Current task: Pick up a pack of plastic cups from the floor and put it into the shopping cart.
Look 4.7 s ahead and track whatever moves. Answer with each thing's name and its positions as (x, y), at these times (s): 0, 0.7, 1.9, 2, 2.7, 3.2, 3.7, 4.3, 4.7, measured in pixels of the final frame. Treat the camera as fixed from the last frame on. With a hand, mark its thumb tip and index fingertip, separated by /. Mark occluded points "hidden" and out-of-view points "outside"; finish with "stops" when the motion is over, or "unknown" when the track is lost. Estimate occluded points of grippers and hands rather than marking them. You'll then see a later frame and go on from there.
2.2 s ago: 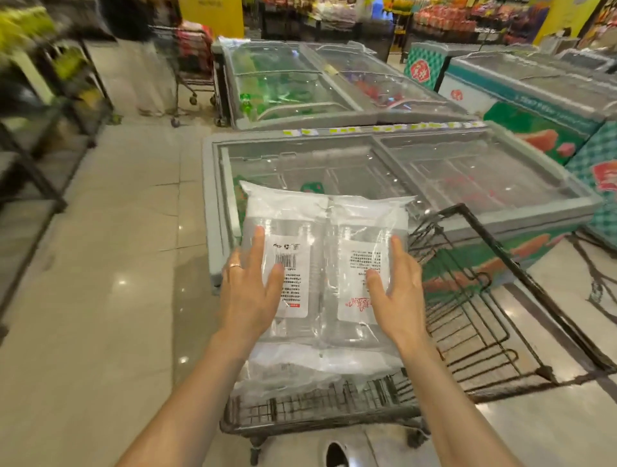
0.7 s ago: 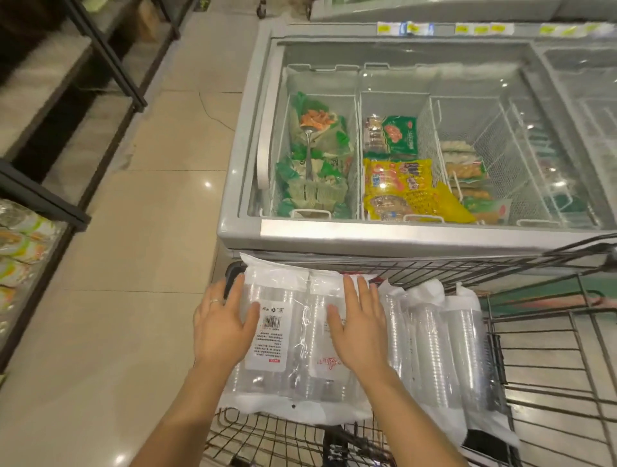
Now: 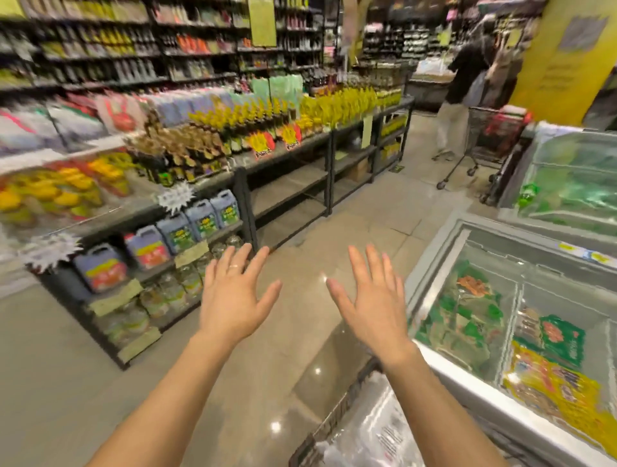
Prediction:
left hand: (278, 279)/(264, 250) outside outside outside outside outside outside outside outside
right hand: (333, 276)/(353, 243) outside outside outside outside outside outside outside outside

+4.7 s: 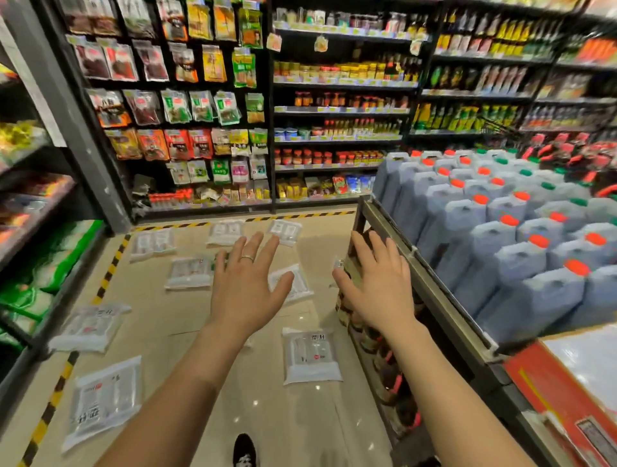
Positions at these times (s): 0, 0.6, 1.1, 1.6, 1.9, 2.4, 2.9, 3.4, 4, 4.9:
clear pack of plastic cups: (310, 355) (310, 355) (310, 355) (310, 355) (310, 355) (310, 352) (289, 298) (266, 188) (292, 44) (376, 16)
left hand: (290, 271)/(274, 234) (284, 224)/(278, 216) (301, 257)/(290, 252) (294, 312)/(285, 307) (297, 334)/(287, 327) (297, 346)/(287, 339) (275, 297)/(264, 290) (249, 189)/(235, 176) (262, 42)/(241, 13) (347, 13)/outside
right hand: (338, 265)/(356, 229) (310, 223)/(323, 210) (322, 261)/(330, 250) (319, 318)/(325, 308) (321, 336)/(327, 325) (320, 342)/(327, 332) (303, 290)/(309, 280) (286, 185)/(292, 171) (322, 50)/(336, 20) (415, 22)/outside

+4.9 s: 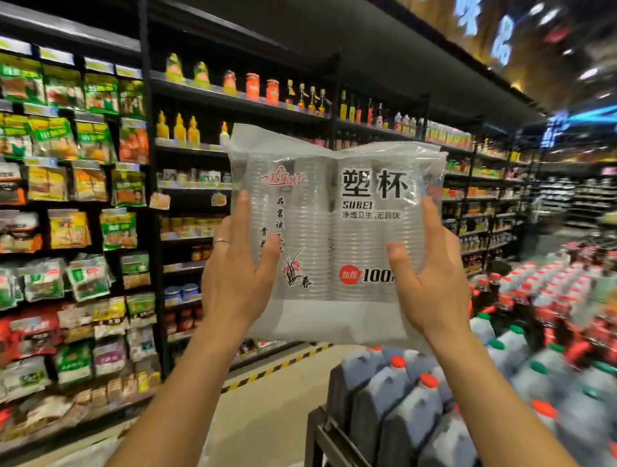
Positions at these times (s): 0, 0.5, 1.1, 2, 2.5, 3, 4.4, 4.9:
clear pack of plastic cups: (333, 239) (451, 334) hidden hidden hidden hidden hidden hidden
left hand: (276, 231)/(243, 186) (369, 296)/(341, 231) unknown
right hand: (397, 243)/(428, 197) (600, 364)/outside unknown

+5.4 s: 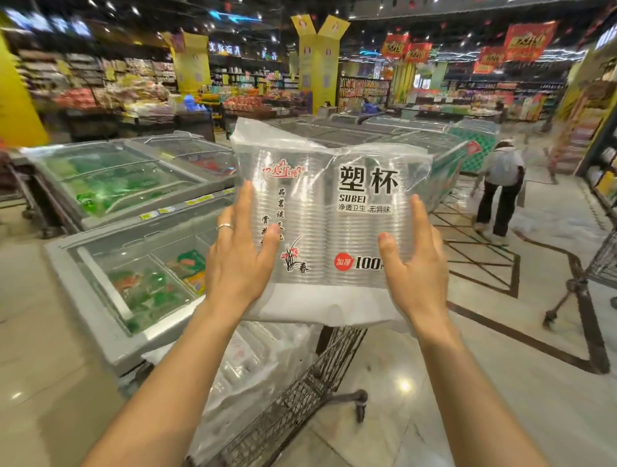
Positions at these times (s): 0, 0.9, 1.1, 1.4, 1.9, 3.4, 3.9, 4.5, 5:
clear pack of plastic cups: (328, 229) (300, 208) (299, 219) (303, 237) (309, 256) (315, 222) hidden hidden hidden
left hand: (272, 222)/(245, 178) (275, 226)/(253, 212) (279, 238)/(259, 226) (290, 260)/(273, 252) (299, 281)/(285, 279) (206, 237)/(175, 237) (17, 336)/outside unknown
right hand: (387, 232)/(419, 193) (327, 208)/(333, 185) (327, 217)/(325, 199) (324, 232)/(321, 217) (318, 256)/(314, 245) (238, 214)/(227, 200) (104, 251)/(72, 213) unknown

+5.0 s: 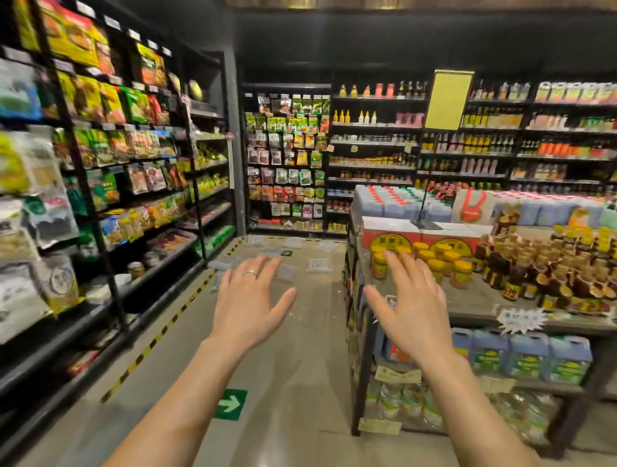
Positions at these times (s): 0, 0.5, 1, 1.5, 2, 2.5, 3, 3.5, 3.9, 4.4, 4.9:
left hand: (293, 287)/(278, 256) (300, 235)/(286, 223) (256, 216)/(245, 207) (234, 188)/(227, 181) (247, 175)/(242, 169) (255, 167)/(250, 163) (242, 173)/(238, 169) (233, 177)/(228, 175) (233, 184)/(228, 184) (237, 200)/(233, 201) (227, 238)/(224, 239)
right hand: (369, 283)/(387, 249) (344, 228)/(352, 207) (286, 208)/(292, 192) (252, 185)/(257, 172) (263, 173)/(268, 165) (268, 164)/(272, 158) (256, 171)/(259, 165) (243, 176)/(246, 173) (244, 185)/(247, 184) (243, 202)/(246, 204) (237, 241)/(241, 242)

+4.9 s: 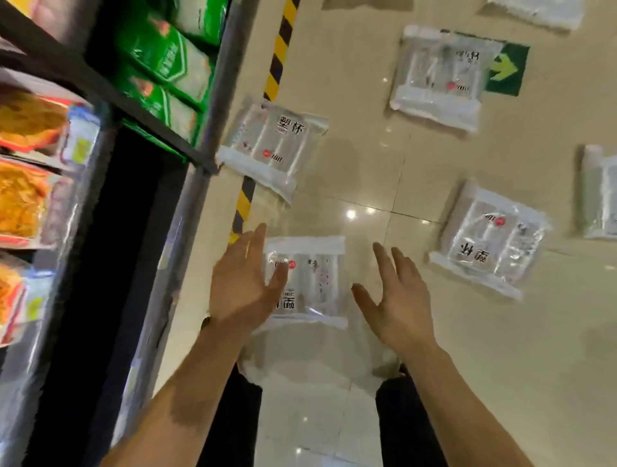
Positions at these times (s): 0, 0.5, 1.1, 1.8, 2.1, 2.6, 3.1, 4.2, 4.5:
left hand: (285, 259)/(266, 223) (275, 265)/(263, 248) (273, 264)/(259, 247) unknown
right hand: (356, 282)/(377, 245) (324, 270)/(338, 250) (326, 271)/(342, 253) unknown

